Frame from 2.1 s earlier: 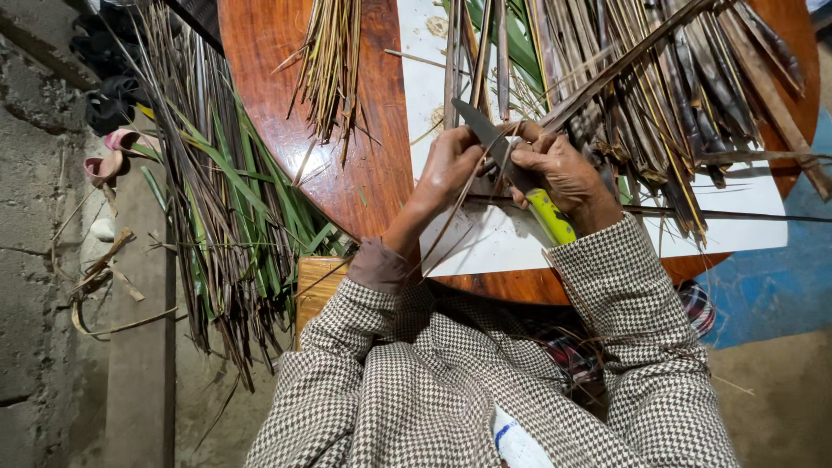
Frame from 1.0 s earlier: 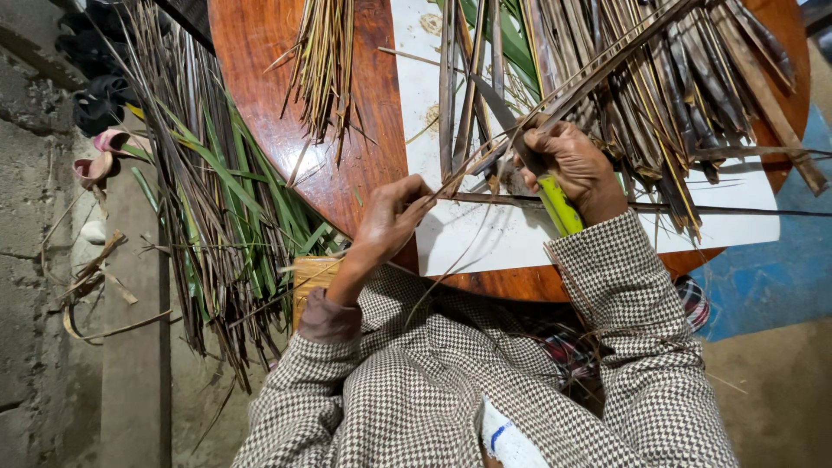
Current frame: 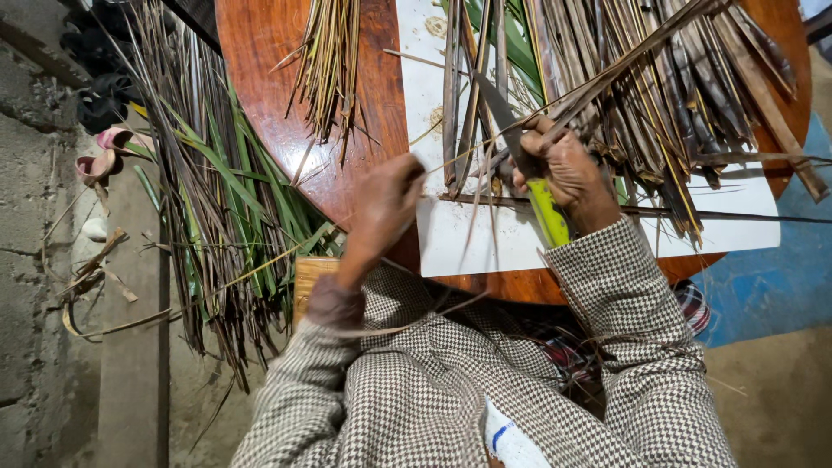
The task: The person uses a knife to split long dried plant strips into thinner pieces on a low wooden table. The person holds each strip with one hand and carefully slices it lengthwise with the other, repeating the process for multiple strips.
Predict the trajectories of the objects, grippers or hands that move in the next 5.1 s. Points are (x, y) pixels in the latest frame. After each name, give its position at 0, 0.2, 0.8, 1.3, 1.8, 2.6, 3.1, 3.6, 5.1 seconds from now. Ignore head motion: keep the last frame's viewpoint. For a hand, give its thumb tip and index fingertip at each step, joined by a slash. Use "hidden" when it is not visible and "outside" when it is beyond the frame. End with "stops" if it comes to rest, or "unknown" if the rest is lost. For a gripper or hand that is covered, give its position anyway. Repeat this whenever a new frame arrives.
knife with lime-green handle: (525, 164) (519, 166) (509, 174) (519, 168) (515, 172) (518, 167) (524, 165) (545, 150) (517, 172)
long thin dried palm strip: (422, 175) (449, 156) (427, 153) (416, 152) (416, 147) (452, 176) (449, 185) (403, 225) (442, 161)
left hand: (423, 179)/(428, 175) (471, 158)/(473, 155) (464, 123)/(468, 117) (444, 114)/(445, 116) (442, 111)/(443, 112) (485, 151)/(483, 149) (473, 171)/(472, 170) (425, 210)/(427, 213) (482, 132)/(492, 133)
right hand: (520, 139)/(515, 129) (513, 141)/(510, 130) (502, 158)/(496, 141) (517, 147)/(513, 135) (510, 156)/(505, 143) (513, 151)/(503, 130) (516, 145)/(510, 133) (546, 135)/(545, 127) (509, 153)/(502, 128)

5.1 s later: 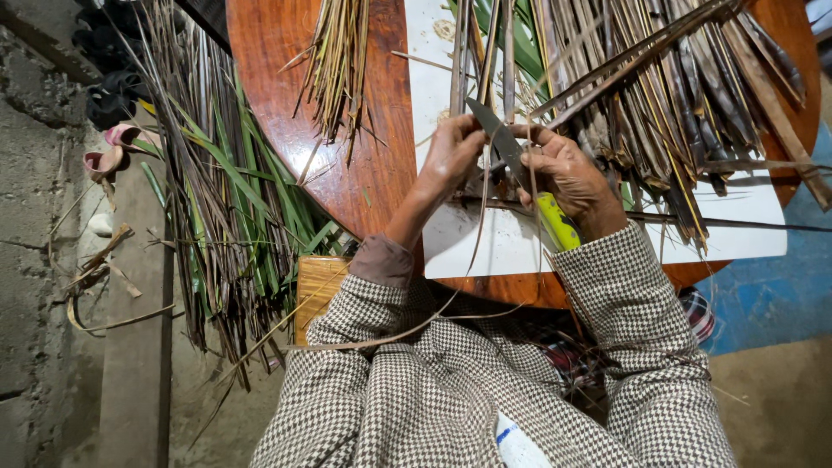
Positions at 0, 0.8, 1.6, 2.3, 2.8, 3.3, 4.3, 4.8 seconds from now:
knife with lime-green handle: (524, 175) (534, 164) (546, 160) (533, 160) (519, 166) (504, 155) stops
long thin dried palm strip: (449, 162) (442, 198) (388, 226) (449, 190) (440, 190) stops
left hand: (490, 135)/(500, 135) (473, 174)/(470, 187) (426, 212)/(424, 221) (451, 205)/(448, 196) (440, 200)/(441, 200) (440, 202)/(437, 196) stops
right hand: (517, 156)/(509, 132) (528, 147)/(527, 141) (548, 137)/(549, 136) (525, 138)/(523, 128) (514, 136)/(511, 129) (500, 126)/(499, 115) (493, 124)/(492, 113) (494, 126)/(492, 113)

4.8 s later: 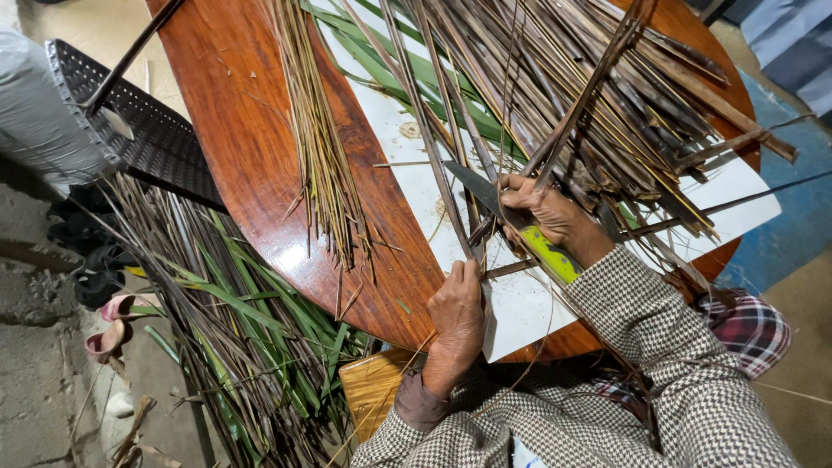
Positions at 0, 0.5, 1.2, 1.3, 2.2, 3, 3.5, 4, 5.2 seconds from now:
right hand: (499, 199)/(491, 188) (499, 201)/(493, 192) (509, 192)/(505, 184) (508, 192)/(502, 185) (511, 193)/(507, 186) (507, 194)/(503, 188) (509, 196)/(504, 190) (508, 198)/(506, 191) (498, 216)/(487, 207)

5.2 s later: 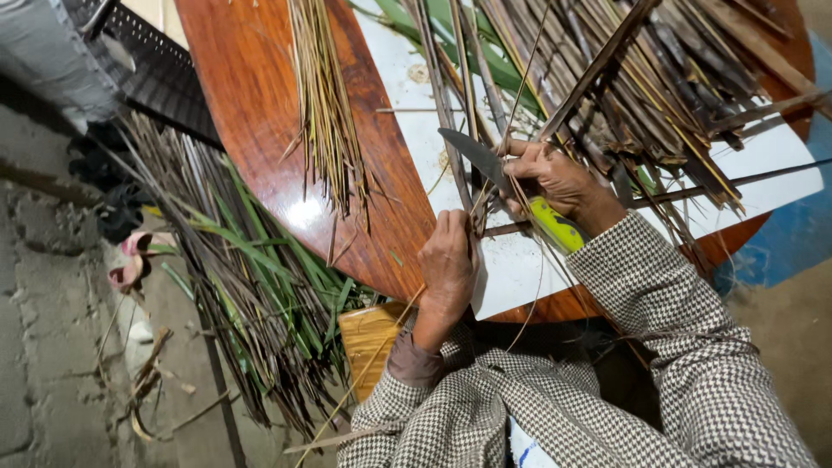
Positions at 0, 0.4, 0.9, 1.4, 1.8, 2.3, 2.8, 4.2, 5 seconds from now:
knife with lime-green handle: (515, 190) (530, 184) (527, 202) (516, 204) (519, 201) (527, 191) (511, 215) (514, 214) (527, 192)
left hand: (470, 235)/(467, 224) (460, 221)/(459, 222) (463, 216)/(460, 214) (473, 211)/(469, 207) (469, 216)/(465, 210) (469, 216)/(464, 210) stops
right hand: (502, 169)/(492, 159) (518, 157)/(509, 145) (499, 169)/(490, 155) (501, 181)/(492, 164) (502, 175)/(498, 166) (513, 166)/(507, 151) (501, 193)/(485, 180) (499, 193)/(490, 180) (515, 169)/(507, 154)

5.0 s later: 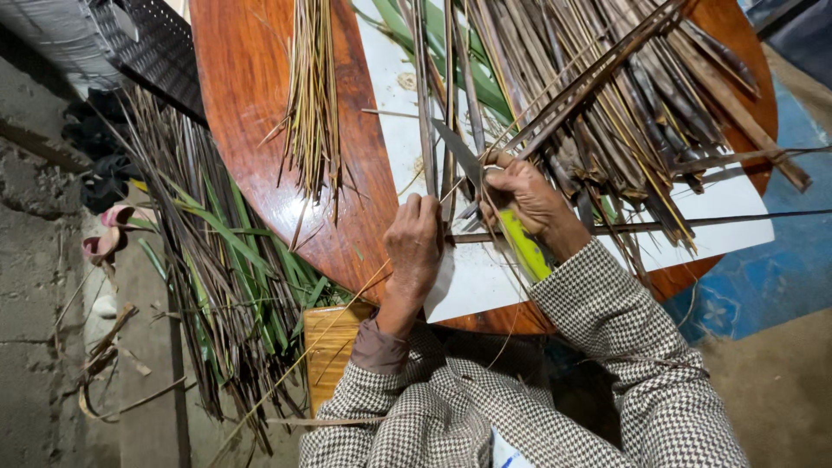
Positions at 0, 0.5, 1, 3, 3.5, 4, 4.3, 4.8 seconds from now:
knife with lime-green handle: (494, 200) (484, 212) (481, 213) (397, 309) (455, 223) (470, 203) (460, 208) (474, 191)
long thin dried palm strip: (434, 207) (436, 207) (432, 210) (378, 280) (417, 223) (400, 207) (410, 214) (417, 203)
left hand: (439, 211)/(434, 214) (437, 215)/(434, 219) (440, 231)/(432, 218) unknown
right hand: (485, 176)/(480, 162) (474, 189)/(467, 170) (472, 191)/(463, 174) (386, 290)/(374, 273) (445, 203)/(439, 187) (462, 184)/(456, 166) (453, 185)/(447, 168) (469, 169)/(465, 156)

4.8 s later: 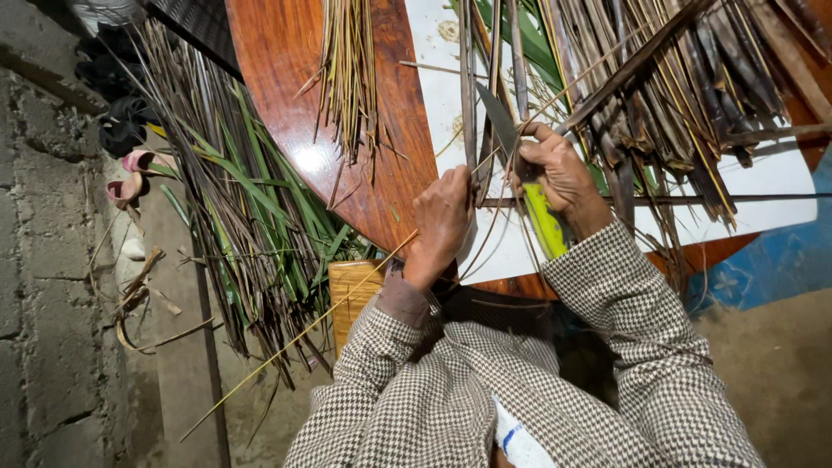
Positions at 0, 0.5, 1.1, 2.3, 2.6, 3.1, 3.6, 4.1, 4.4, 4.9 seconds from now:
knife with lime-green handle: (523, 172) (516, 181) (514, 187) (518, 189) (521, 184) (525, 184) (521, 189) (514, 198) (521, 186) (521, 180)
long thin dried palm strip: (460, 182) (461, 174) (437, 171) (429, 169) (432, 167) (432, 166) (430, 167) (426, 171) (452, 175) (462, 170)
left hand: (469, 193)/(466, 185) (468, 180)/(466, 178) (451, 172)/(449, 171) (442, 168)/(440, 170) (447, 175)/(445, 172) (444, 167)/(450, 165) (446, 156)/(442, 165) (429, 151)/(432, 164) (463, 168)/(459, 179) (474, 166)/(470, 161)
right hand: (519, 149)/(515, 133) (509, 160)/(503, 140) (507, 168)/(501, 145) (513, 170)/(505, 151) (518, 166)/(507, 135) (523, 167)/(517, 147) (517, 170)/(512, 152) (509, 179)/(500, 161) (518, 164)/(509, 138) (514, 155)/(508, 134)

